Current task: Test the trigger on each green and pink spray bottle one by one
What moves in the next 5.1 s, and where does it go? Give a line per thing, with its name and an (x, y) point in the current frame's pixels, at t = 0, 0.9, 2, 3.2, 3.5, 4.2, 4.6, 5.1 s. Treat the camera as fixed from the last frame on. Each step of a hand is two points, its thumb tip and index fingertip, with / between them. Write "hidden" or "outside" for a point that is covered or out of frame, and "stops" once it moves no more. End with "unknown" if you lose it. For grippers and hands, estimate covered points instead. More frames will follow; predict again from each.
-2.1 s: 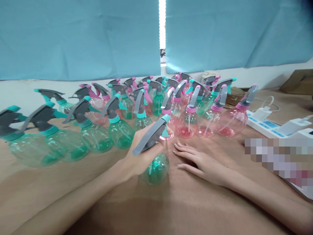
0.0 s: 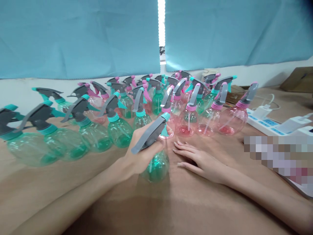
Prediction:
green spray bottle with grey trigger head: (155, 154) (155, 154) (155, 150) outside outside (9, 156) stops
green spray bottle with grey trigger head: (26, 142) (26, 142) (26, 142) (26, 142) (26, 142) (31, 153) (30, 153) (15, 184)
left hand: (165, 142)/(161, 142) (164, 141)/(165, 139) (164, 138)/(164, 125) outside outside outside outside outside
right hand: (181, 167)/(173, 150) (181, 167)/(173, 150) (180, 166)/(173, 151) (25, 188)/(30, 177) (7, 165)/(25, 144) (5, 165)/(36, 140) (3, 170)/(34, 144) outside/(25, 166)

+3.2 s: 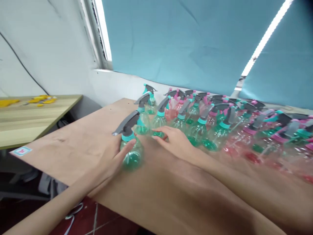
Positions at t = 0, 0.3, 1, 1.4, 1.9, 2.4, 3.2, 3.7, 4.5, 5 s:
green spray bottle with grey trigger head: (130, 144) (114, 124) (124, 115) (124, 115) (126, 113) stops
green spray bottle with grey trigger head: (142, 116) (142, 116) (142, 118) (141, 118) (142, 132) (181, 159) (251, 157) (247, 153) (249, 153) (246, 154)
left hand: (135, 138)/(138, 135) (116, 118)/(115, 114) (124, 109)/(125, 110) (124, 112)/(123, 107) (121, 119)/(113, 109) (197, 159)/(187, 132) (262, 149)/(272, 143) (259, 145)/(265, 142) (264, 145)/(263, 143) (257, 145)/(257, 146)
right hand: (156, 137)/(153, 132) (144, 120)/(147, 112) (136, 119)/(144, 111) (135, 122)/(142, 113) (140, 138)/(146, 124) (181, 174)/(181, 161) (254, 180)/(241, 162) (238, 167)/(228, 156) stops

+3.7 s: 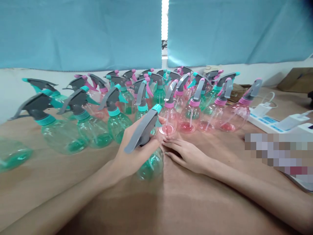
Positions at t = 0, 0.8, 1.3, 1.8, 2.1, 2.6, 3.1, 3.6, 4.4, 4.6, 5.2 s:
left hand: (157, 136)/(162, 129) (159, 135)/(159, 133) (155, 138)/(153, 140) unknown

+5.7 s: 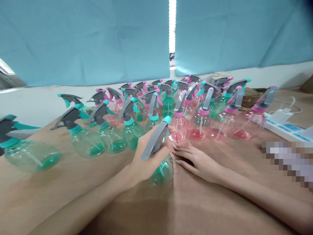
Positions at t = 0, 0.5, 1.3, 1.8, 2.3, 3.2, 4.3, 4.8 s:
left hand: (169, 145)/(170, 139) (168, 144)/(168, 143) (167, 145)/(169, 143) (167, 146)/(160, 149) unknown

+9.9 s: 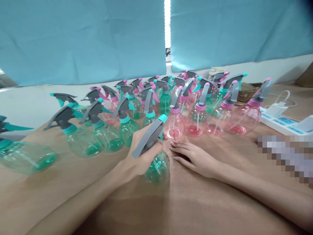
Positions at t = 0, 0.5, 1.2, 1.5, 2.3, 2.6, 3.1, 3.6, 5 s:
green spray bottle with grey trigger head: (156, 156) (156, 155) (157, 155) (157, 156) (157, 157) (157, 158) (161, 162) (163, 157) (34, 178)
left hand: (161, 141)/(160, 144) (160, 143)/(161, 142) (162, 144)/(169, 133) (164, 144)/(170, 132) (163, 143)/(154, 148) (163, 142)/(155, 146) (172, 145)/(171, 146) (173, 142)/(176, 131) (38, 184)/(35, 170)
right hand: (176, 159)/(168, 152) (176, 158)/(168, 151) (176, 159)/(168, 151) (176, 159)/(169, 151) (177, 158)/(169, 152) (176, 158)/(169, 151) (176, 159)/(169, 151) (175, 158)/(169, 151) (70, 160)/(78, 145)

